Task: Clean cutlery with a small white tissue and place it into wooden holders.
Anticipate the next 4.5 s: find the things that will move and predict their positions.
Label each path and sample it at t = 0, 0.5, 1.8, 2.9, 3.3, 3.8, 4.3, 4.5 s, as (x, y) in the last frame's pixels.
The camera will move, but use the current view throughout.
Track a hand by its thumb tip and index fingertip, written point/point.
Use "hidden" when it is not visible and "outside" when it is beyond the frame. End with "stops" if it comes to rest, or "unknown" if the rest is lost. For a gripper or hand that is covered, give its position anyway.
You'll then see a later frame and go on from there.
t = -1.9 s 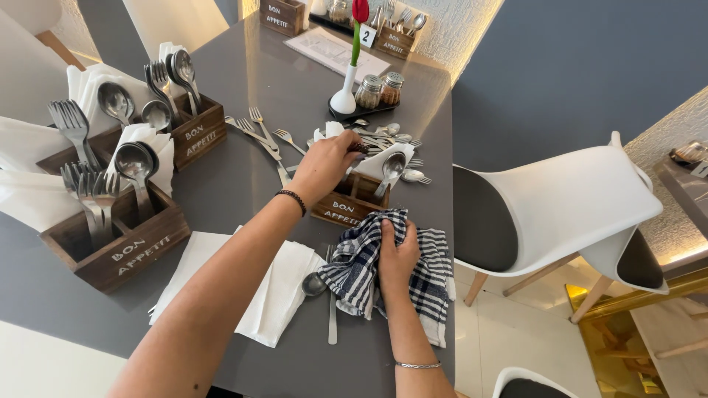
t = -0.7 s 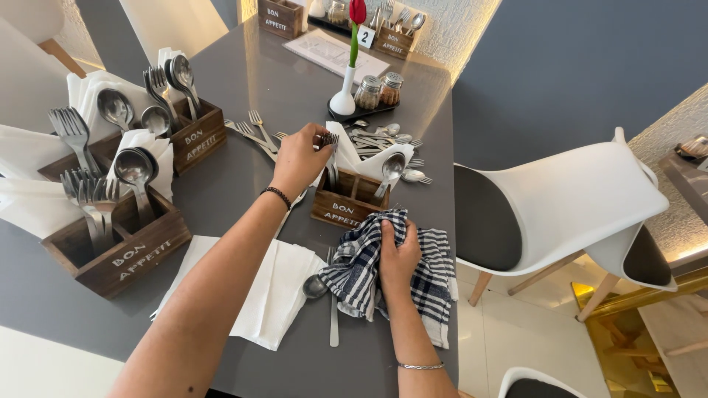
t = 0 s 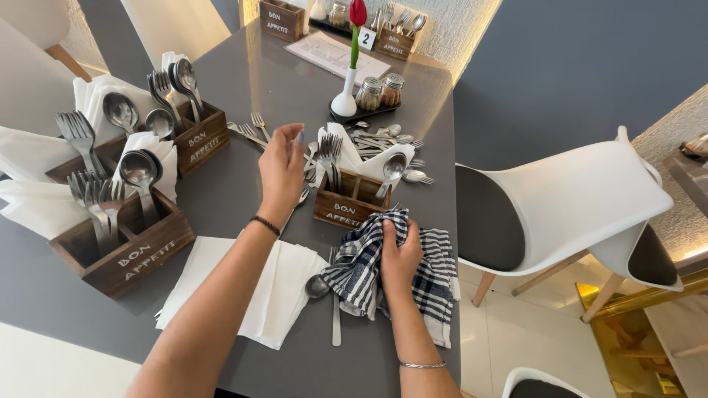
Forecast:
navy and white checked cloth: (389, 272) (402, 264) (381, 258) (380, 273) (387, 274) (386, 278) (387, 270) (391, 273)
steel fork: hidden hidden (357, 202) (328, 210) (329, 201) (308, 196) (368, 203) (359, 196)
left hand: (302, 138)/(301, 132) (367, 251)/(368, 233) (352, 228)/(352, 209) (321, 194)/(338, 192) (325, 190)/(343, 192) (294, 184)/(310, 188) (356, 217)/(366, 204) (347, 226)/(361, 197)
right hand: (389, 221)/(398, 220) (416, 221)/(407, 235) (404, 223)/(405, 209) (340, 240)/(344, 240) (341, 240)/(345, 242) (338, 244)/(340, 247) (361, 224)/(378, 213) (354, 232)/(359, 217)

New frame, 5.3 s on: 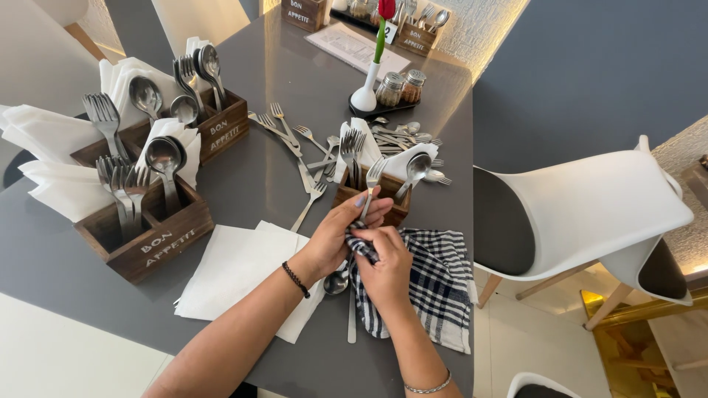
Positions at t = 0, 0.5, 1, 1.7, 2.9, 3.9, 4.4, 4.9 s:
navy and white checked cloth: (412, 282) (414, 284) (413, 282) (411, 280) (423, 273) stops
steel fork: (368, 196) (367, 197) (362, 196) (355, 181) (359, 157) (367, 157) stops
steel fork: (352, 304) (352, 304) (352, 304) (352, 304) (352, 304) (352, 304) (360, 289) (345, 192)
left hand: (359, 199)/(380, 190) (359, 194)/(382, 190) (346, 191)/(378, 188) (355, 195)/(371, 180) (359, 170)/(351, 167) (344, 158)/(362, 125) (358, 249)/(352, 241) (326, 182)/(323, 174)
right hand: (356, 244)/(360, 229) (355, 244)/(363, 231) (349, 246)/(359, 234) (356, 247)/(364, 239) (380, 230)/(386, 227) (383, 229)/(388, 227) (389, 224)/(394, 224) (396, 220)/(404, 218)

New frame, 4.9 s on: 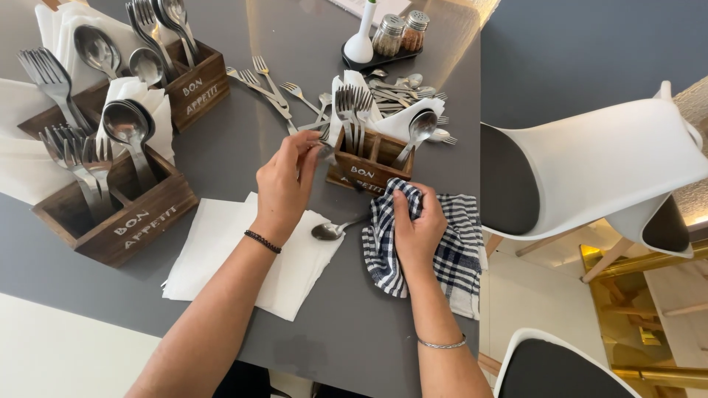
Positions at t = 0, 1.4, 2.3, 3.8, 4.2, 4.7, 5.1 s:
navy and white checked cloth: (426, 245) (409, 260) (427, 248) (424, 250) (421, 248) (433, 248) (433, 248)
steel fork: (337, 164) (340, 181) (372, 209) (374, 212) (375, 211) (387, 216) (339, 131)
left hand: (319, 150)/(314, 142) (336, 161)/(353, 148) (365, 214)/(381, 201) (371, 212)/(383, 192) (363, 218)/(383, 198) (374, 215)/(393, 198) (342, 123)/(341, 85)
right hand: (398, 192)/(406, 189) (360, 221)/(360, 223) (382, 197)/(391, 192) (385, 205)/(388, 186) (392, 195)/(397, 185) (417, 192)/(425, 188) (401, 195)/(412, 187)

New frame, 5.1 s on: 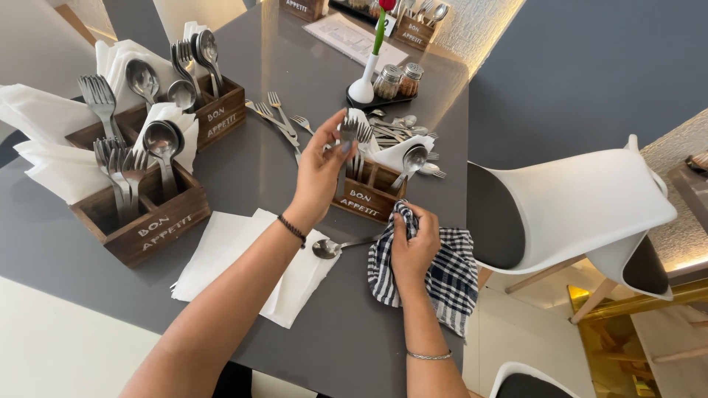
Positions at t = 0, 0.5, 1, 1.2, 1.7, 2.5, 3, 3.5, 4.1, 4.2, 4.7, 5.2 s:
navy and white checked cloth: (425, 263) (428, 266) (425, 268) (426, 268) (422, 272) (419, 272) (416, 269) (413, 273) (419, 276) (420, 274) (432, 272) (417, 274)
steel fork: (344, 155) (364, 145) (356, 149) hidden hidden hidden hidden hidden hidden hidden hidden hidden
steel fork: (304, 192) (304, 192) (304, 192) (304, 192) (301, 184) hidden hidden hidden (384, 236) (386, 233) (382, 232) hidden
left hand: (347, 148)/(348, 116) (358, 135)/(357, 127) (311, 162)/(308, 152) (306, 188)/(301, 176) (306, 182)/(305, 170) (379, 241)/(388, 228) (373, 240)/(388, 221) (375, 239)/(381, 233) (377, 243)/(393, 227) (378, 241)/(397, 224) (378, 230)/(391, 220) (362, 235)/(377, 207)
right hand: (397, 213)/(406, 207) (397, 215)/(406, 208) (395, 216)/(404, 208) (394, 217)/(404, 210) (394, 218)/(403, 211) (402, 221)/(414, 215) (401, 216)/(411, 210) (390, 221)/(401, 214) (400, 225)/(411, 218) (404, 224)/(414, 219) (431, 220)/(440, 217) (378, 228)/(386, 216)

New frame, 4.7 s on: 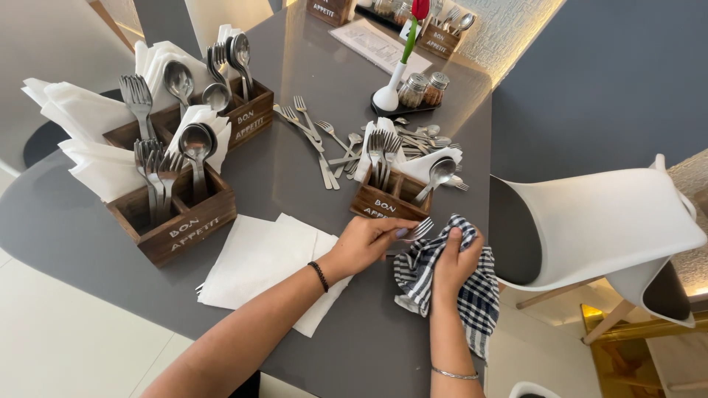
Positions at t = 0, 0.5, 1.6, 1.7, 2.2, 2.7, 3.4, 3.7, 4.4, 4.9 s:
navy and white checked cloth: (450, 279) (438, 280) (439, 286) (441, 284) (441, 284) (442, 283) (443, 290) (434, 278) (436, 291) (429, 296)
steel fork: (407, 237) hidden (402, 225) (402, 226) (400, 235) (401, 234) (398, 221) (397, 215) (412, 221) (392, 214)
left hand: (401, 234)/(415, 225) (384, 238)/(402, 211) (392, 244)/(403, 217) (393, 247)/(405, 219) (390, 248)/(404, 220) (391, 250)/(404, 223) (391, 249)/(404, 224) (393, 228)/(403, 210) (405, 227)/(421, 209) (383, 207)/(385, 203)
right hand: (453, 228)/(462, 225) (402, 232)/(411, 221) (401, 238)/(410, 227) (405, 235)/(415, 226) (413, 231)/(425, 228) (413, 230)/(426, 228) (408, 233)/(422, 235) (432, 227)/(436, 227) (416, 232)/(405, 239) (394, 242)/(387, 246)

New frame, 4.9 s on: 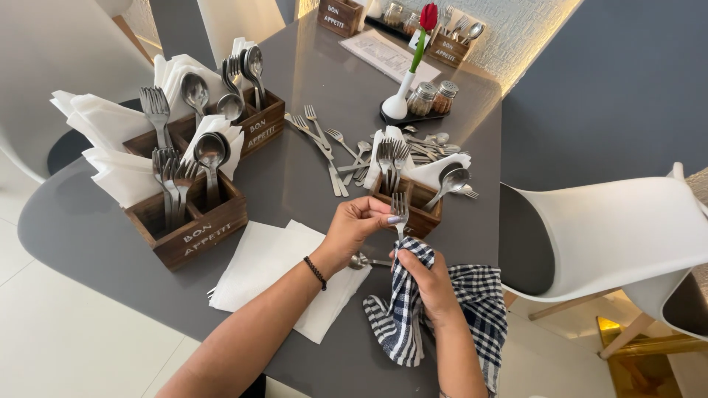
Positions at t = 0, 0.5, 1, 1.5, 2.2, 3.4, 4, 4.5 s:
steel fork: (399, 224) (399, 219) (409, 221) (421, 224) (418, 229) (403, 171) (392, 165) (390, 173)
left hand: (391, 218)/(392, 213) (396, 220)/(410, 203) (399, 231)/(409, 214) (401, 250)/(417, 230) (399, 249)/(415, 230) (412, 173)/(399, 148) (377, 178)/(382, 163) (377, 180)/(370, 163)
right hand: (402, 252)/(394, 256) (393, 250)/(408, 234) (413, 241)/(430, 231) (415, 241)/(426, 232) (419, 241)/(433, 236) (407, 203)/(415, 194) (397, 190)/(398, 184) (392, 187)/(405, 177)

